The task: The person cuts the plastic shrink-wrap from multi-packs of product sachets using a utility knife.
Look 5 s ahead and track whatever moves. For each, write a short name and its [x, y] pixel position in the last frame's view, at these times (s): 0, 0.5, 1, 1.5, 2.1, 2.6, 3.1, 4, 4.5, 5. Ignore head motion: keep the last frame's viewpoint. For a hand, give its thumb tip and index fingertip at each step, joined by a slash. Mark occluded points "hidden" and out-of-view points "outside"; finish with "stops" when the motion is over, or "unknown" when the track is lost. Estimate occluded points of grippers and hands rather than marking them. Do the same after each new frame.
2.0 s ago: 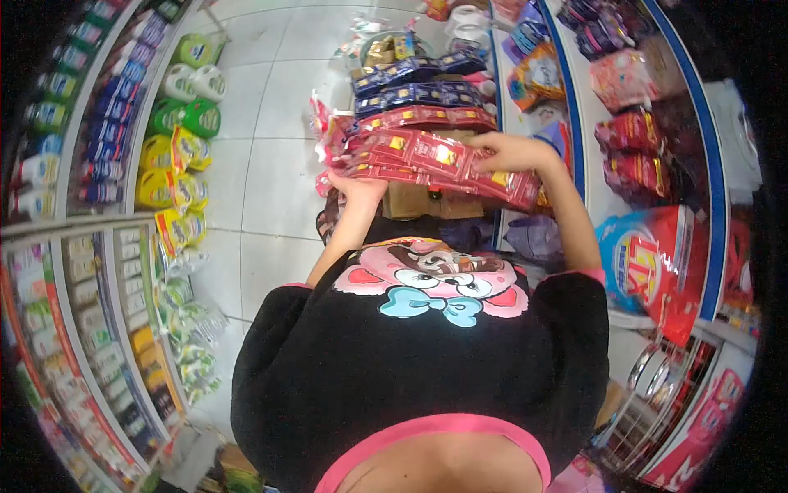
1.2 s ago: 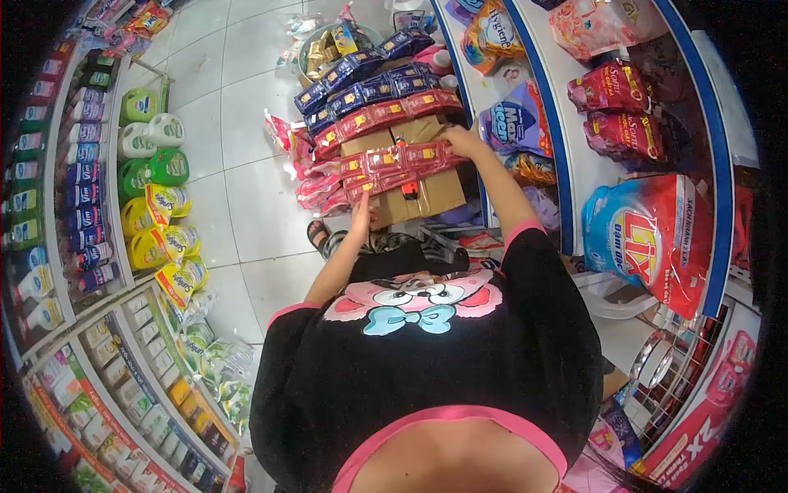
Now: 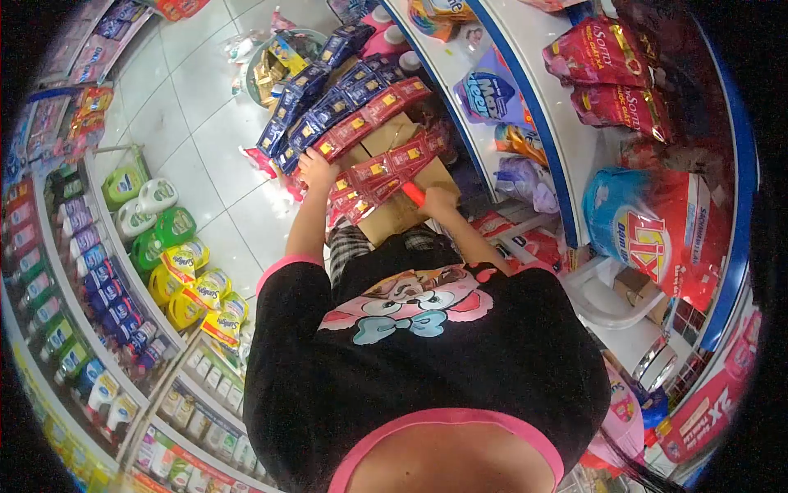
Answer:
red sachet strip bundle: [366, 120] [362, 123] [314, 164] [364, 149] [361, 140] [364, 136] stops
orange utility knife: [414, 194] [440, 208] [429, 221] [404, 180] [390, 190] [391, 191] [392, 198] [465, 185] [481, 212] [446, 223]
left hand: [336, 167]/[308, 150] [336, 167]/[314, 152] [316, 170]/[325, 165] [332, 204]/[320, 162] [351, 206]/[344, 171] [348, 203]/[345, 169] [347, 206]/[346, 169] [333, 164]/[326, 153] [336, 158]/[324, 145] [356, 158]/[350, 148]
right hand: [419, 212]/[428, 201] [448, 233]/[448, 235] [411, 237]/[412, 238] [377, 190]/[380, 188] [370, 206]/[370, 197] [371, 206]/[370, 205] [368, 221]/[371, 219] [442, 200]/[472, 201] [460, 216]/[469, 218] [433, 234]/[435, 229]

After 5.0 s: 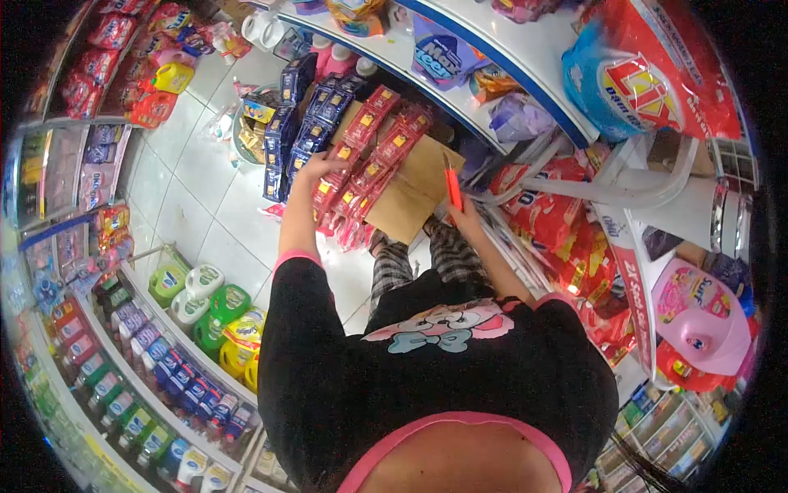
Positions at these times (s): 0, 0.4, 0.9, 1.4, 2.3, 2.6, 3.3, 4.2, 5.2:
red sachet strip bundle: [352, 142] [280, 208] [188, 375] [204, 388] [197, 490] outside outside outside [212, 424]
orange utility knife: [453, 187] [427, 187] [265, 372] [245, 408] [266, 469] [270, 470] [265, 468] [271, 464] [201, 424]
clear plastic wrap strip: hidden hidden [235, 347] [231, 405] [236, 486] [234, 486] [238, 484] hidden [221, 406]
left hand: [347, 167]/[340, 162] [254, 206]/[263, 178] [150, 388]/[129, 333] [185, 394]/[179, 372] outside/[194, 487] outside/[193, 491] outside/[191, 491] outside/[200, 491] [180, 422]/[169, 392]
right hand: [446, 204]/[448, 199] [410, 220]/[409, 208] [306, 411]/[263, 364] [255, 421]/[238, 396] [303, 480]/[259, 478] [309, 481]/[263, 482] [306, 478]/[257, 481] [315, 475]/[268, 476] [222, 433]/[199, 417]

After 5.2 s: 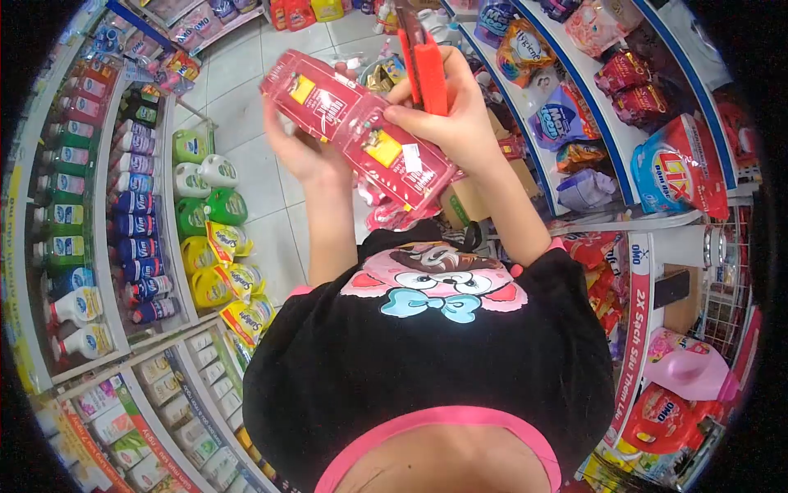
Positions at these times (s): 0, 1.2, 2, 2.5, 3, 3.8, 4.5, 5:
red sachet strip bundle: [339, 121] [248, 124] [236, 141] [238, 140] [240, 146] [250, 145] stops
orange utility knife: [424, 68] [431, 147] [397, 150] [389, 153] [387, 150] [393, 151] [393, 150] [405, 129]
clear plastic wrap strip: [361, 124] [328, 91] [309, 105] [310, 105] [303, 108] [310, 110] [314, 111] [313, 116]
left hand: [285, 92]/[316, 66] [211, 126]/[240, 102] [199, 156]/[212, 128] [197, 167]/[210, 128] [196, 173]/[210, 132] [208, 161]/[222, 131] [217, 154]/[227, 132] [206, 164]/[224, 131]
right hand: [389, 114]/[421, 67] [440, 175]/[448, 131] [413, 177]/[418, 134] [405, 180]/[412, 137] [403, 177]/[409, 135] [410, 179]/[417, 137] [408, 178]/[419, 142] [416, 154]/[429, 124]

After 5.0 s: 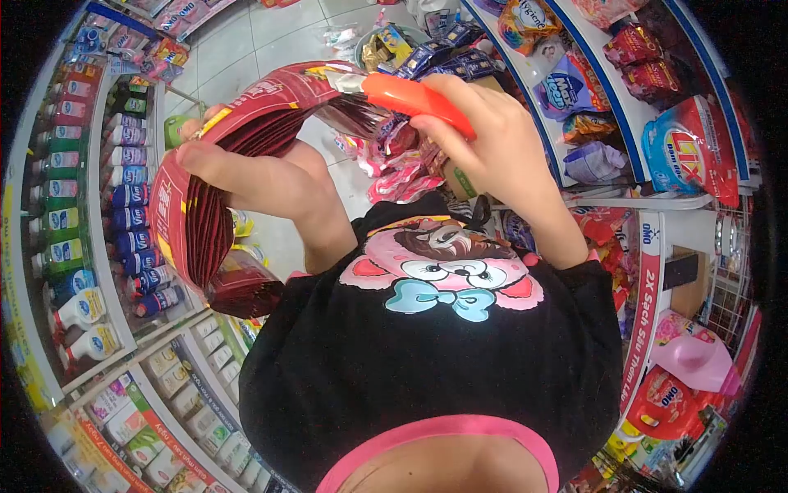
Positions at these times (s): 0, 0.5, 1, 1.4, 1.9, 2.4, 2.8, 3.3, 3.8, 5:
red sachet strip bundle: [228, 129] [223, 128] [224, 122] [276, 101] [368, 85] [383, 97] [359, 132] [336, 151] [338, 129] [347, 115]
orange utility knife: [410, 99] [403, 128] [405, 108] [467, 140] [485, 164] [493, 172] stops
clear plastic wrap strip: [299, 89] [291, 87] [289, 76] [345, 88] [414, 109] [462, 149] [440, 174] [405, 192] [412, 168] [421, 151]
left hand: [176, 159]/[198, 117] [169, 163]/[193, 114] [172, 158]/[192, 114] [189, 117]/[223, 82] [257, 89]/[330, 5] [289, 168]/[374, 19] [278, 217]/[351, 51] [256, 225]/[328, 66] [254, 187]/[330, 51] [258, 124]/[333, 39]
right hand: [423, 127]/[437, 92] [417, 155]/[425, 113] [416, 135]/[429, 100] [473, 150]/[475, 147] [475, 135]/[483, 128] [461, 166]/[452, 131] [441, 173]/[439, 158] [416, 179]/[417, 171] [422, 161]/[434, 151] [437, 161]/[440, 150]

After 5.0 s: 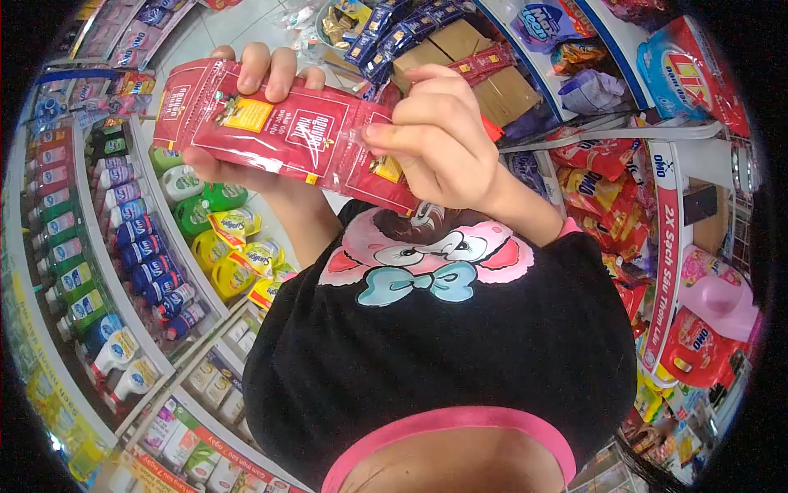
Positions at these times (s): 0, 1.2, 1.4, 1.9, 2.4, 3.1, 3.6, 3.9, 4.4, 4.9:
red sachet strip bundle: [259, 127] [320, 83] [373, 61] [431, 11] [413, 3] [270, 116] [203, 173] [190, 175] [192, 161] [144, 35]
clear plastic wrap strip: [357, 136] [536, 109] hidden hidden hidden hidden hidden hidden hidden hidden
left hand: [173, 174]/[215, 56] [235, 166]/[263, 7] [253, 133]/outside [372, 19]/outside [309, 30]/outside [196, 208]/[268, 52] [194, 287]/[227, 196] [200, 297]/[228, 221] [195, 290]/[234, 233] [139, 267]/[112, 233]
right hand: [383, 140]/[375, 130] [540, 111]/[538, 119] [525, 110]/[528, 117] [524, 104]/[545, 117] [512, 68]/[502, 37] [402, 112]/[397, 124] [355, 147]/[354, 157] [346, 148]/[349, 157] [338, 139]/[342, 149] [400, 123]/[409, 131]

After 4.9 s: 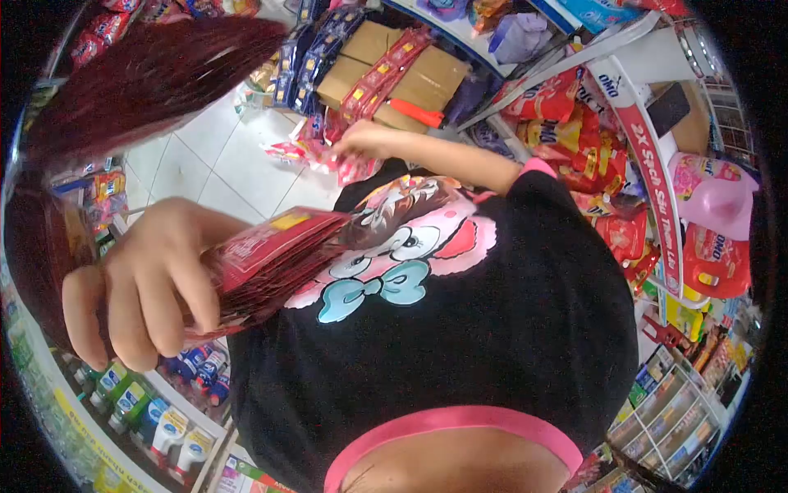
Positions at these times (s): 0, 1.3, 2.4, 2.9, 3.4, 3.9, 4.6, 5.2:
red sachet strip bundle: [80, 246] [259, 82] [256, 63] [222, 142] [183, 230] [140, 259] [145, 259] [145, 254]
orange utility knife: [416, 112] [416, 112] [416, 112] [400, 123] [378, 100] [248, 179] [252, 238] [246, 240]
left hand: [134, 362]/[115, 351] [246, 214]/[311, 124] [269, 91]/[271, 45] [184, 165]/[213, 123] [159, 248]/[153, 208] [134, 260]/[172, 241] [139, 297]/[185, 257] [154, 289]/[177, 247]
right hand: [334, 152]/[345, 155] [328, 41]/[316, 50] outside [410, 139]/[416, 108] [392, 99]/[387, 107] [359, 164]/[256, 137] [343, 240]/[268, 212] [331, 230]/[267, 205]

